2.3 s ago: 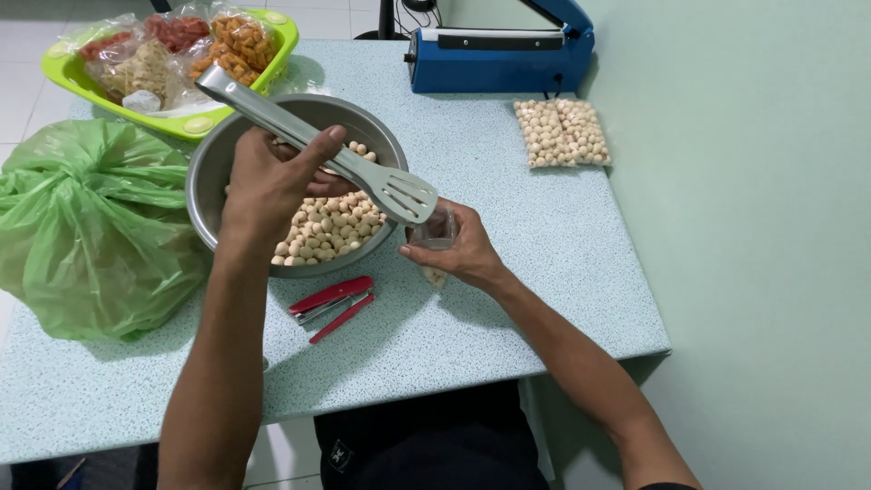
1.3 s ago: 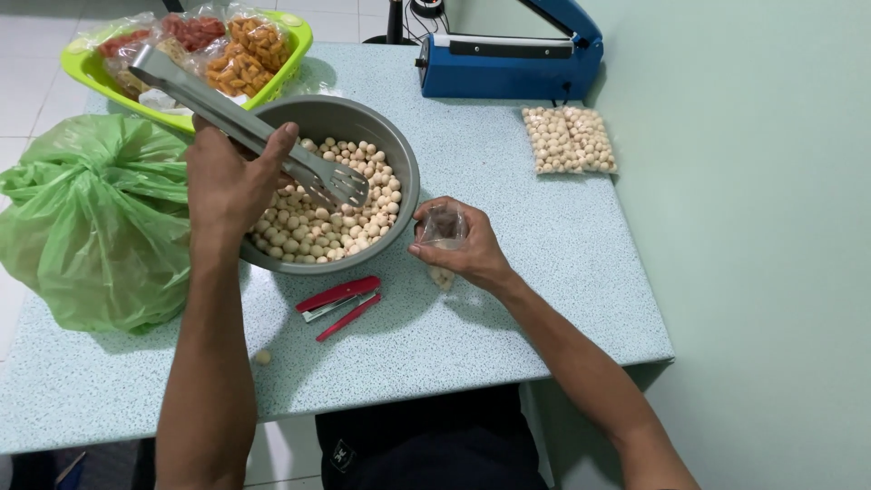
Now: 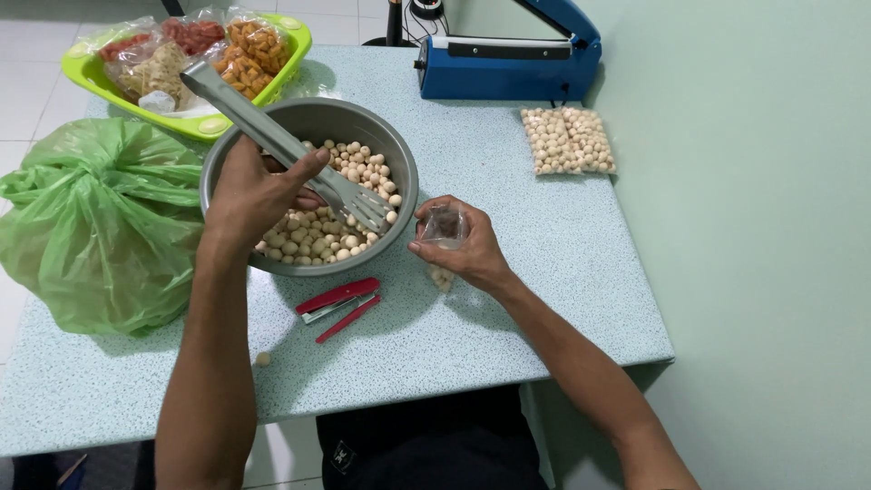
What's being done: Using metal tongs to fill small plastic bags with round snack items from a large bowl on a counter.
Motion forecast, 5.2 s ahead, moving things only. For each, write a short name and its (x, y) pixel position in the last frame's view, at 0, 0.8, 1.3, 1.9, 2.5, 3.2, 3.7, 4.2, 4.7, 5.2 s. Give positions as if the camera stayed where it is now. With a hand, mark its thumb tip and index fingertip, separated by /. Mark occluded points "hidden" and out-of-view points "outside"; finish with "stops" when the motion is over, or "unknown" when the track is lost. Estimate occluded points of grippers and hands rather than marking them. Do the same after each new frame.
metal tongs: (286, 147) (284, 141) (334, 138) (348, 155) (251, 125) (284, 142) (287, 151) (275, 144) (312, 142) (343, 138)
left hand: (321, 149)/(278, 130) (305, 138)/(288, 142) (389, 149)/(346, 133) (405, 189)/(371, 147) (302, 150)/(252, 153) (334, 146)/(293, 164) (317, 155)/(285, 135) (299, 146)/(283, 142) (336, 142)/(319, 142) (395, 164)/(357, 146)

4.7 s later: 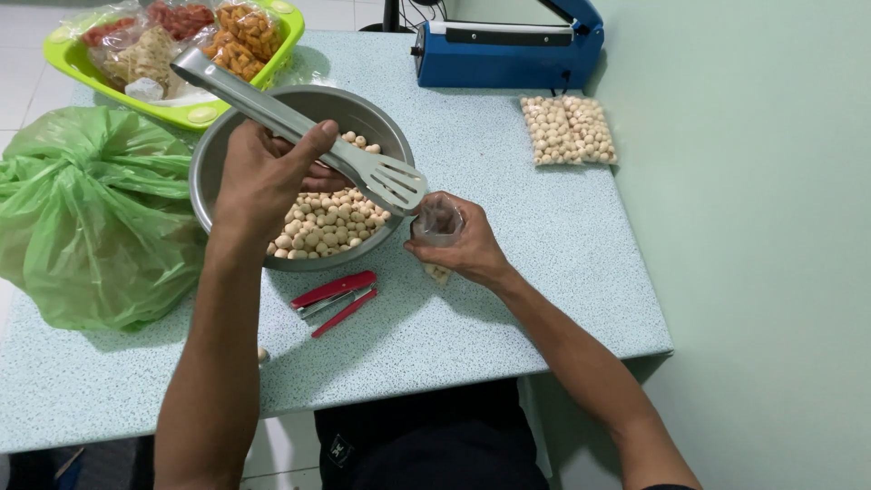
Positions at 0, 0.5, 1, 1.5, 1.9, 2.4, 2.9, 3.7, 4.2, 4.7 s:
metal tongs: (302, 132) (334, 128) (378, 126) (439, 154) (430, 153) (311, 91) (260, 102) (265, 129) (271, 131) (317, 125)
left hand: (327, 132)/(310, 132) (389, 154)/(349, 136) (429, 173)/(396, 142) (447, 199)/(431, 156) (448, 201)/(442, 165) (385, 129)/(355, 72) (298, 122)/(271, 98) (290, 126)/(268, 124) (284, 116)/(273, 130) (342, 116)/(325, 120)
right hand: (409, 250)/(413, 218) (411, 244)/(417, 217) (419, 229)/(426, 212) (409, 232)/(423, 209) (413, 231)/(423, 205) (412, 231)/(425, 197) (413, 234)/(424, 201) (409, 236)/(421, 200) (409, 236)/(417, 199) (408, 237)/(414, 204)

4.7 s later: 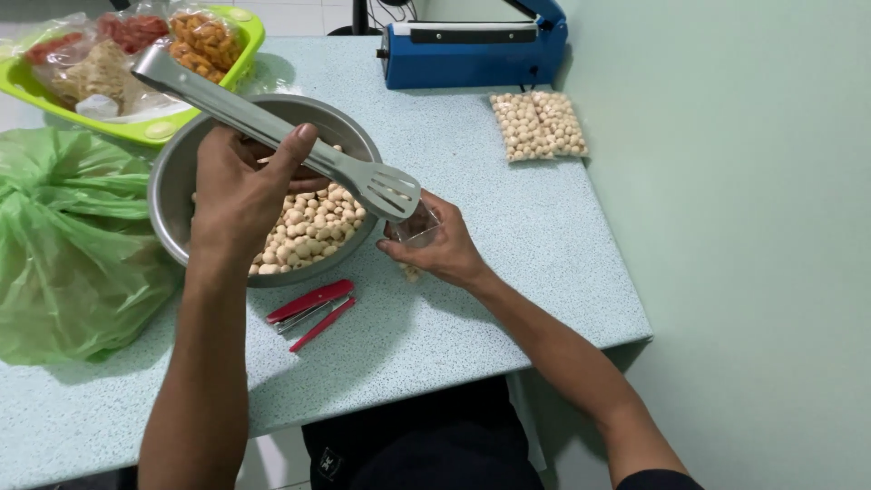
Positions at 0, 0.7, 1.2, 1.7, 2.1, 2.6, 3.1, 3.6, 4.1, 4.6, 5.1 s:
metal tongs: (279, 135) (178, 118) (230, 140) (229, 143) (232, 137) (278, 137) (295, 135) (172, 115) (232, 142) (234, 141) (226, 138)
left hand: (303, 125)/(288, 128) (223, 113)/(167, 99) (255, 141)/(234, 139) (240, 128)/(233, 141) (236, 118)/(233, 136) (290, 120)/(285, 131) (330, 128)/(309, 128) (221, 105)/(168, 103) (261, 137)/(242, 143) (245, 134)/(239, 141) (233, 123)/(229, 136)
right hand: (382, 242)/(387, 209) (383, 247)/(389, 214) (382, 245)/(389, 208) (382, 249)/(389, 210) (383, 248)/(389, 212) (383, 253)/(384, 218) (380, 267)/(383, 237) (383, 249)/(390, 220) stops

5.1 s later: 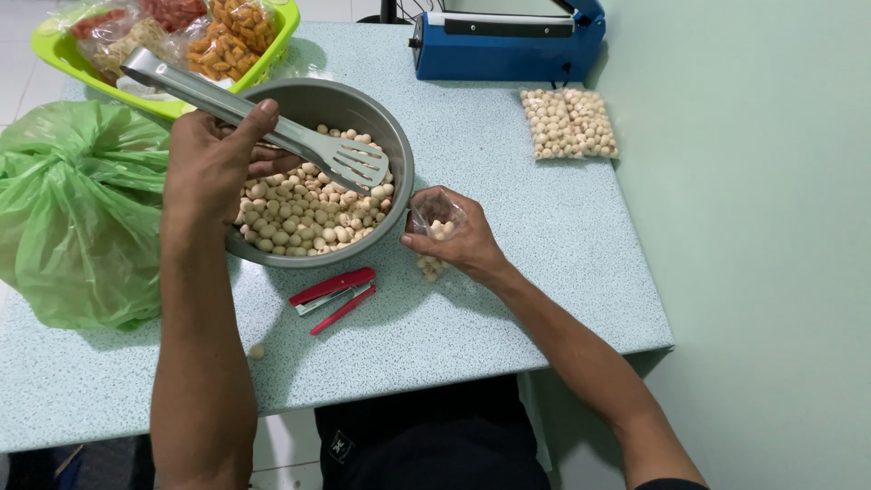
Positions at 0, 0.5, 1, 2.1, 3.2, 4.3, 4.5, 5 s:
metal tongs: (260, 121) (272, 123) (319, 124) (239, 108) (260, 125) (326, 126) (322, 119) (316, 116)
left hand: (268, 106)/(261, 119) (279, 107)/(273, 121) (336, 120)/(320, 122) (278, 110)/(232, 109) (264, 112)/(261, 129) (347, 118)/(334, 129) (338, 117)/(321, 119) (354, 114)/(339, 130)

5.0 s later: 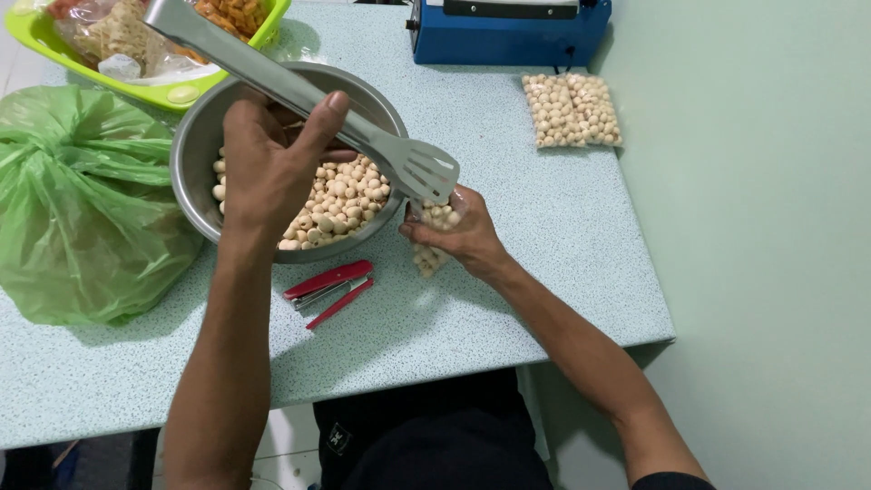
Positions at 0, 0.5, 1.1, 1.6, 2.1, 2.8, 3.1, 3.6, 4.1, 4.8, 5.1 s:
metal tongs: (308, 102) (208, 95) (240, 104) (270, 122) (260, 118) (312, 110) (328, 116) (304, 100) (253, 104) (269, 127) (265, 123)
left hand: (347, 100)/(332, 117) (252, 94)/(237, 123) (275, 102)/(262, 123) (292, 133)/(277, 119) (269, 113)/(269, 118) (326, 93)/(323, 106) (347, 109)/(321, 111) (324, 101)/(313, 97) (287, 100)/(273, 108) (277, 117)/(271, 122) (270, 108)/(270, 116)
right hand: (408, 234)/(410, 193) (404, 231)/(412, 202) (402, 234)/(410, 204) (403, 232)/(410, 201) (402, 233)/(410, 201) (407, 242)/(404, 209) (408, 247)/(405, 203) (409, 242)/(408, 195) (405, 238)/(408, 205) (403, 237)/(410, 203) (399, 240)/(406, 211)

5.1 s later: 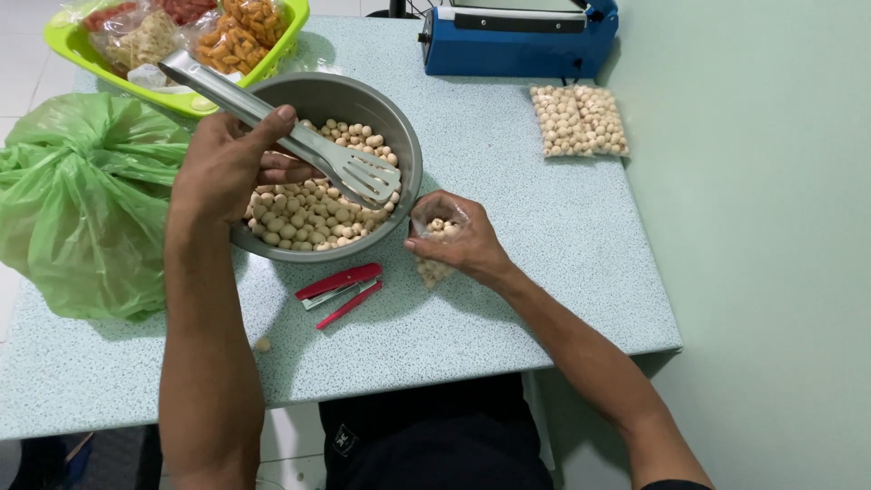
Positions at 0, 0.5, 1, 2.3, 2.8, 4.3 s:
metal tongs: (283, 129) (319, 119) (259, 100) (284, 128) (327, 124) (283, 127)
left hand: (289, 115)/(287, 123) (333, 110)/(318, 112) (293, 89)/(268, 86) (287, 112)/(292, 122) (343, 109)/(330, 124) (293, 127)/(288, 132)

